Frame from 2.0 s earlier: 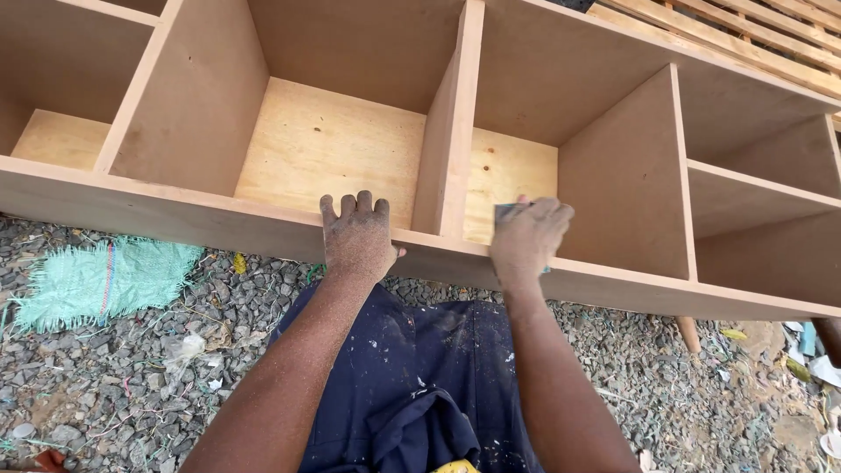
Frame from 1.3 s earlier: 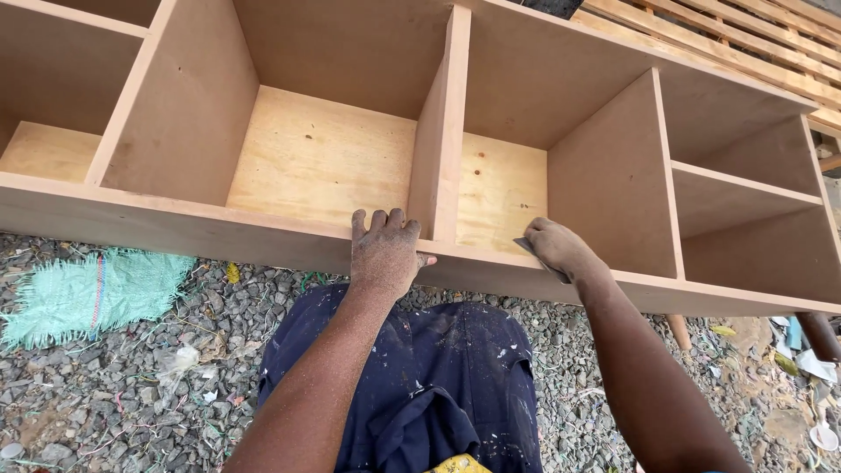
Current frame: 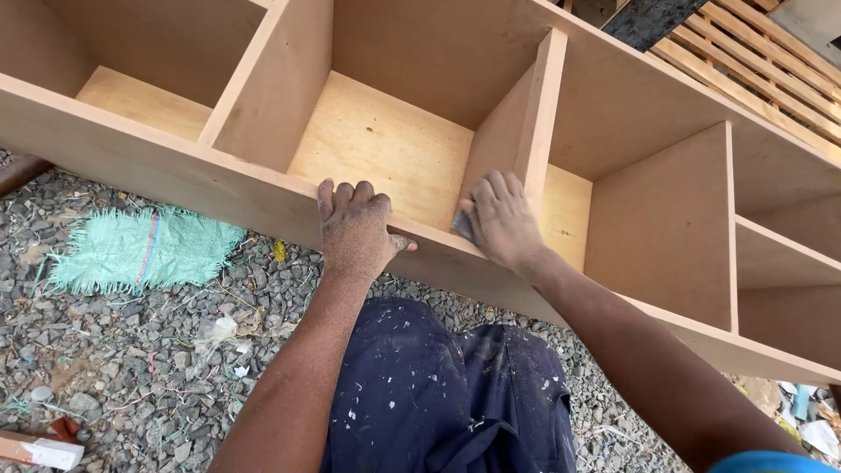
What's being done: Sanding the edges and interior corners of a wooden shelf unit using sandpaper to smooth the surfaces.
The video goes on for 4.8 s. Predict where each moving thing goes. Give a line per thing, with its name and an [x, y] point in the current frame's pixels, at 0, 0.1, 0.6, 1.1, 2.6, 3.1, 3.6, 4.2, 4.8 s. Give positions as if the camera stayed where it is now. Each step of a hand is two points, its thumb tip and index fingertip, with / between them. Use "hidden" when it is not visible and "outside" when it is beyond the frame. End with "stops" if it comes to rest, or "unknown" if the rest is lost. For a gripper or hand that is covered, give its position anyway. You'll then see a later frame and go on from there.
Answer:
folded grey sandpaper with teal backing: [469, 226] [525, 241] [513, 237] [494, 238] [466, 250] [506, 251] [445, 221] [450, 260] [412, 235]
left hand: [408, 247]/[383, 218] [408, 249]/[381, 217] [412, 244]/[385, 217] [412, 252]/[383, 221] [399, 174]/[375, 146] [436, 198]/[395, 172] [435, 217]/[393, 187] [402, 166]/[381, 160] [399, 162]/[375, 152]
right hand: [462, 203]/[476, 204] [520, 219]/[534, 220] [510, 219]/[520, 217] [491, 215]/[501, 219] [456, 217]/[468, 225] [492, 224]/[507, 232] [426, 195]/[443, 197] [444, 241]/[447, 233] [384, 171]/[383, 192]

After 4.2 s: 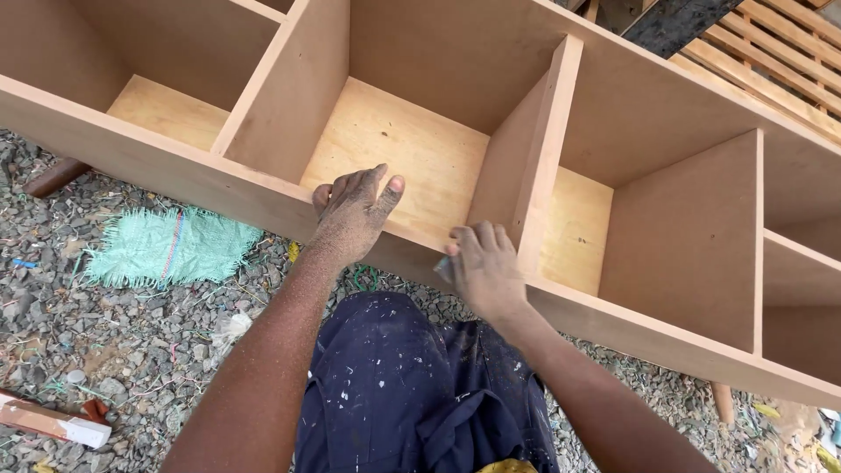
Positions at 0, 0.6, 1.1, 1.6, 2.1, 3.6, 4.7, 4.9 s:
folded grey sandpaper with teal backing: [452, 268] [416, 241] [446, 257] [424, 256] [461, 266] [394, 207] [462, 249] [419, 233]
left hand: [402, 176]/[386, 168] [399, 172]/[380, 161] [377, 166]/[381, 156] [388, 175]/[381, 163] [404, 190]/[383, 167] [418, 216]/[367, 180] [479, 275]/[447, 226] [435, 262]/[406, 208]
right hand: [446, 249]/[450, 241] [389, 178]/[390, 198] [381, 216]/[391, 206] [410, 201]/[408, 221] [445, 221]/[450, 247] [510, 225]/[517, 216] [505, 220]/[503, 218] [501, 222]/[502, 219]

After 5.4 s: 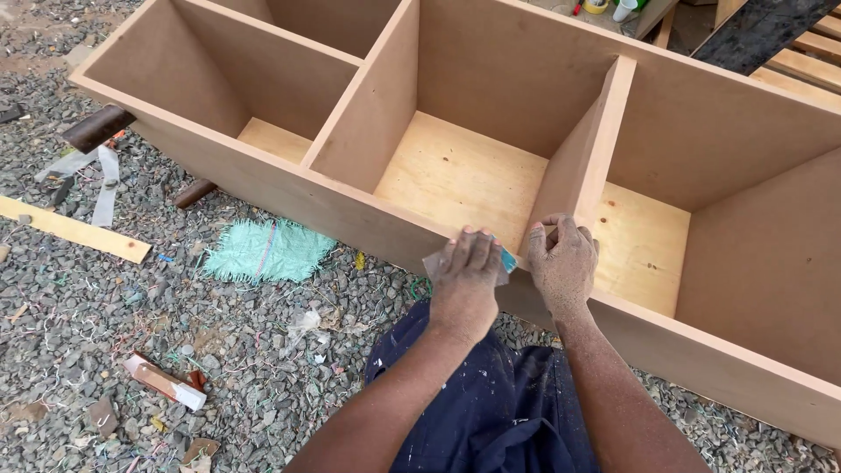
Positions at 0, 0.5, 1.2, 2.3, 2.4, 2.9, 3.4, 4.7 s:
folded grey sandpaper with teal backing: [473, 264] [440, 251] [478, 265] [444, 237] [481, 256] [459, 253] [392, 229] [403, 190]
left hand: [477, 286]/[497, 242] [455, 269]/[470, 237] [494, 287]/[513, 253] [461, 247]/[475, 238] [498, 269]/[516, 254] [468, 269]/[490, 244] [401, 256]/[411, 204] [417, 182]/[388, 167]

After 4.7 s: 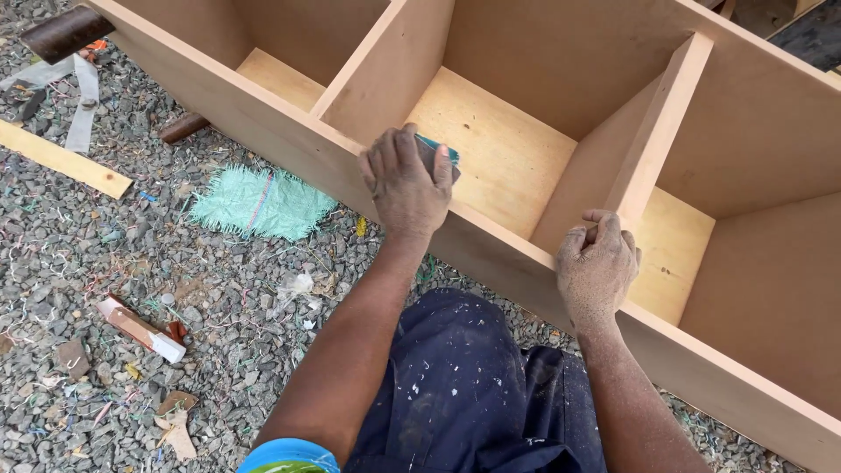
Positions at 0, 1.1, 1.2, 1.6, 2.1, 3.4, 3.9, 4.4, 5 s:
folded grey sandpaper with teal backing: [428, 158] [540, 249] [550, 252] [489, 170] [532, 229] [460, 199] [486, 220] [479, 210] [449, 201]
left hand: [446, 151]/[414, 127] [534, 241]/[520, 253] [558, 230]/[550, 221] [486, 125]/[477, 114] [510, 220]/[498, 194] [419, 113]/[410, 130] [408, 88]/[396, 132] [397, 87]/[395, 128] [396, 95]/[395, 129]
right hand: [582, 233]/[585, 220] [599, 231]/[602, 212] [599, 231]/[601, 211] [587, 224]/[583, 225] [530, 247]/[561, 235] [455, 171]/[473, 176] [486, 177]/[499, 186] [482, 173]/[499, 179] [424, 156]/[427, 175]

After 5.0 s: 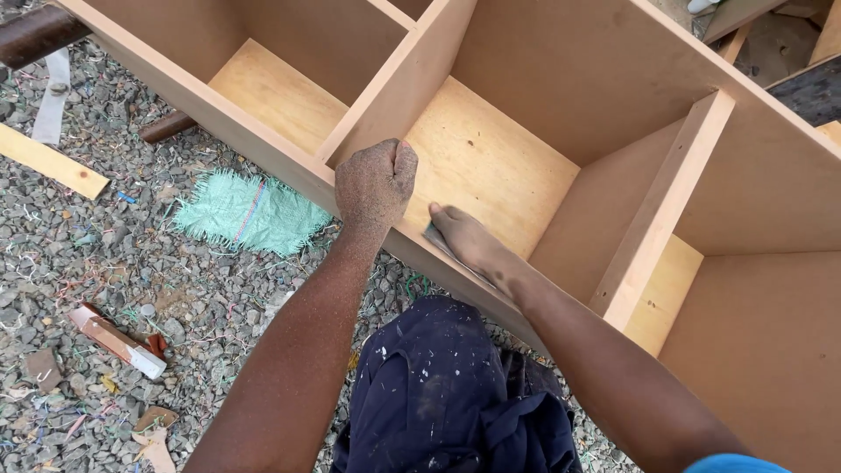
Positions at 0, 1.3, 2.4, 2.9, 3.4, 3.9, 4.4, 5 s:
folded grey sandpaper with teal backing: [451, 250] [403, 225] [511, 293] [481, 256] [503, 254] [496, 254] [497, 254] [491, 260]
left hand: [405, 143]/[400, 175] [402, 154]/[415, 172] [439, 167]/[417, 176] [440, 171]/[407, 171] [483, 290]/[455, 241] [432, 239]/[383, 197] [410, 233]/[382, 224] [431, 212]/[402, 198]
right hand: [429, 205]/[429, 217] [382, 236]/[408, 201] [500, 265]/[520, 275] [481, 223]/[496, 230] [520, 229]/[524, 237] [511, 229]/[516, 240] [507, 226]/[507, 245] [498, 230]/[495, 250]

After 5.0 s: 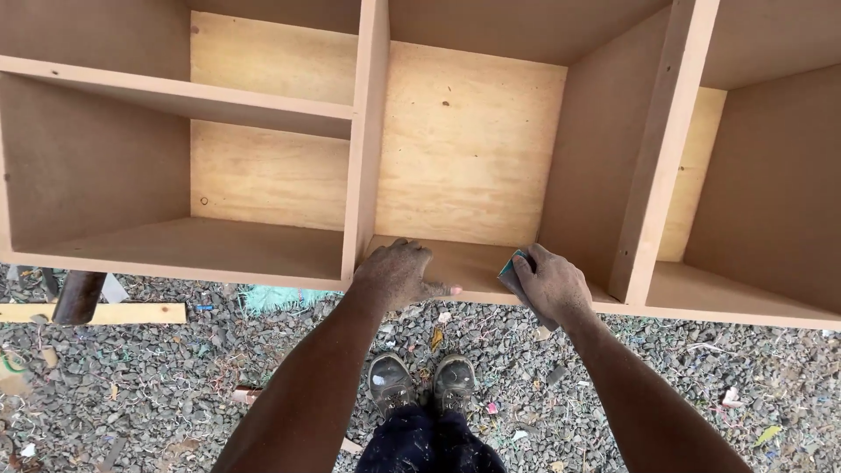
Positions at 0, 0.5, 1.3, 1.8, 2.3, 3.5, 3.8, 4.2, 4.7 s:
folded grey sandpaper with teal backing: [520, 280] [517, 280] [460, 271] [485, 266] [468, 263] [400, 322] [432, 338] [418, 311] [462, 308]
left hand: [459, 292]/[424, 266] [427, 264]/[417, 267] [438, 267]/[415, 269] [443, 272]/[417, 269] [447, 273]/[419, 272] [354, 263]/[335, 283] [358, 265]/[337, 279] [391, 258]/[365, 269] [417, 232]/[394, 228]
right hand: [516, 257]/[519, 262] [520, 257]/[529, 263] [462, 257]/[475, 262] [501, 249]/[509, 251] [479, 252]/[500, 246] [407, 298]/[430, 313] [436, 319]/[451, 324] [378, 319]/[394, 273] [421, 328]/[428, 274]

